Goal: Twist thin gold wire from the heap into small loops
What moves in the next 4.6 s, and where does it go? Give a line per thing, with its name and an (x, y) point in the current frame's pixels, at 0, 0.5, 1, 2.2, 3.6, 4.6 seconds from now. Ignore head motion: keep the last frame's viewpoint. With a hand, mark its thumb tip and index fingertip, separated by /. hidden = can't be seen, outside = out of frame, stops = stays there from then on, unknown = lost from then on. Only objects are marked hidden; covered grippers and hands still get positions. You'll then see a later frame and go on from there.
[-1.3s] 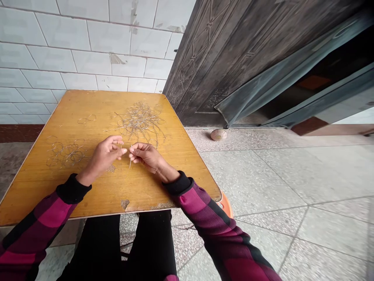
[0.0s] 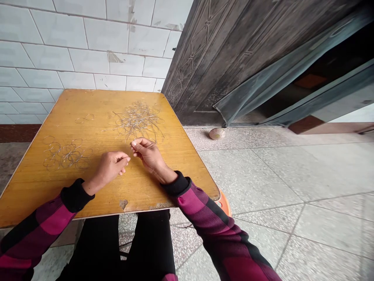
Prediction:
thin gold wire: (131, 154) (141, 159) stops
thin gold wire: hidden hidden hidden (152, 152) (153, 151) (132, 141)
left hand: (129, 159)/(128, 165) (136, 166)/(134, 168) (129, 160)/(128, 162) (96, 132)/(96, 123) (50, 140)/(46, 139) (118, 140)/(114, 142)
right hand: (131, 143)/(133, 146) (134, 149)/(139, 152) (137, 152)/(146, 157) (148, 137)/(145, 136) (147, 134)/(147, 137) (140, 140)/(138, 143)

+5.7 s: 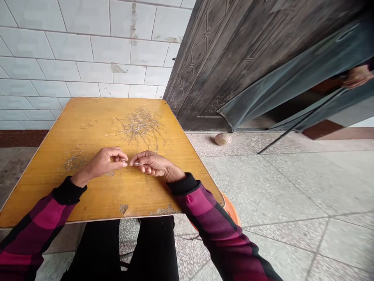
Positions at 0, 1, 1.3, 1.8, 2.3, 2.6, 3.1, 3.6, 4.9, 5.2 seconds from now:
thin gold wire: (131, 164) (132, 163) (131, 151) (125, 154) (124, 155) (119, 155) (113, 154) (113, 154) (122, 158) (121, 162)
left hand: (127, 163)/(127, 163) (126, 162)/(127, 167) (124, 159)/(123, 163) (124, 159)/(123, 164) (122, 150)/(122, 155) (115, 144)/(115, 146) (106, 136)/(106, 139) (105, 135)/(104, 138) (121, 147)/(121, 151) (119, 145)/(119, 149)
right hand: (136, 164)/(131, 164) (137, 165)/(129, 160) (139, 144)/(139, 148) (129, 158)/(125, 157) (129, 157)/(129, 160) (125, 162)/(124, 166) (117, 165)/(120, 170) (115, 163)/(120, 167) (122, 158)/(126, 167) (118, 159)/(122, 165)

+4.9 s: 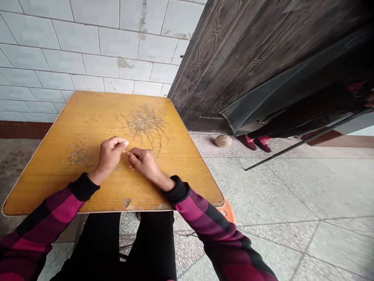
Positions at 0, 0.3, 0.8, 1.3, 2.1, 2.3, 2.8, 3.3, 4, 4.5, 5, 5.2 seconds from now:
thin gold wire: (127, 153) (125, 157) (121, 152) (131, 155) (133, 155) (134, 156) (133, 160) (130, 160) (134, 154) (138, 157) stops
left hand: (127, 143)/(127, 146) (124, 140)/(124, 144) (118, 135)/(116, 139) (127, 140)/(126, 145) (126, 142)/(124, 146) (127, 142)/(125, 146) (128, 144)/(127, 148) (129, 145)/(128, 150) (126, 142)/(125, 146) (130, 146)/(129, 148) stops
right hand: (127, 153)/(130, 162) (123, 154)/(127, 160) (123, 167)/(128, 168) (128, 152)/(130, 154) (132, 149)/(133, 152) (132, 146)/(134, 150) (134, 148)/(135, 149) (136, 147)/(135, 150) (136, 146)/(137, 148) (136, 146)/(138, 151) (133, 148)/(136, 154) (132, 148)/(136, 155)

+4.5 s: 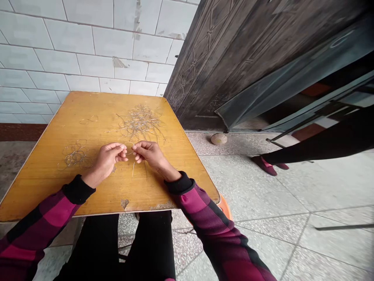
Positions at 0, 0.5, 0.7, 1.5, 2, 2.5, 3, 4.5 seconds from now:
thin gold wire: (134, 158) (134, 157) (134, 158) (133, 168) (132, 164) (132, 164) (132, 164) hidden
left hand: (126, 147)/(126, 149) (127, 147)/(126, 150) (128, 147)/(127, 150) (125, 145)/(123, 147) (111, 134)/(110, 135) (83, 150)/(82, 148) (83, 176)/(87, 174) (100, 129)/(101, 125)
right hand: (132, 147)/(135, 151) (129, 149)/(133, 155) (129, 149)/(132, 156) (129, 155)/(134, 161) (139, 144)/(144, 153) (137, 151)/(136, 153) (157, 150)/(156, 151) (158, 152)/(155, 150)

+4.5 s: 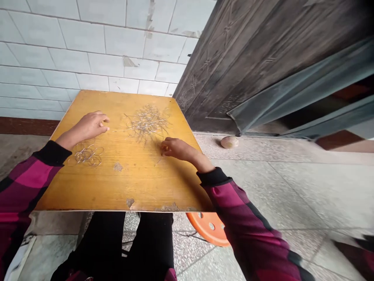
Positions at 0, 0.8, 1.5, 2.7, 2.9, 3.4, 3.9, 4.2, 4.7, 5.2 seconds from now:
thin gold wire: (161, 158) (146, 154) (128, 149) (139, 160) (139, 160) (137, 154) (138, 154) (137, 153) (138, 150) (135, 154)
left hand: (108, 128)/(108, 124) (74, 165)/(73, 170) (117, 151)/(115, 154) (141, 166)/(137, 168) (140, 162)/(138, 168) (136, 157)/(133, 163) (139, 158)/(137, 161) (136, 155)/(135, 159) (132, 156)/(139, 156) (128, 153)/(128, 160)
right hand: (164, 153)/(161, 151) (143, 149)/(144, 151) (138, 149)/(138, 152) (138, 151)/(138, 157) (137, 152)/(138, 157) (138, 150)/(139, 149) (138, 150)/(139, 147) (140, 147)/(141, 146) (139, 148)/(141, 145) (140, 149)/(140, 139)

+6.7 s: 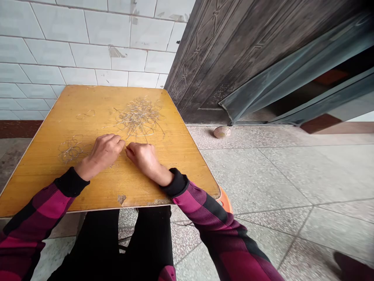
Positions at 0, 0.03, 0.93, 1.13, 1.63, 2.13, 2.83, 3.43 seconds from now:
thin gold wire: (126, 146) (126, 146) (123, 146) (122, 145) (119, 143) (111, 140) (127, 157) (126, 158)
left hand: (117, 143)/(118, 150) (117, 143)/(118, 150) (110, 140)/(114, 146) (106, 139)/(111, 145) (101, 135)/(104, 142) (95, 131)/(95, 137) (120, 145)/(122, 142) (121, 139)/(121, 142)
right hand: (128, 149)/(130, 153) (128, 149)/(130, 153) (131, 152)/(128, 155) (131, 153)/(129, 155) (133, 155)/(130, 159) (140, 152)/(137, 155) (121, 152)/(124, 155) (125, 144)/(126, 147)

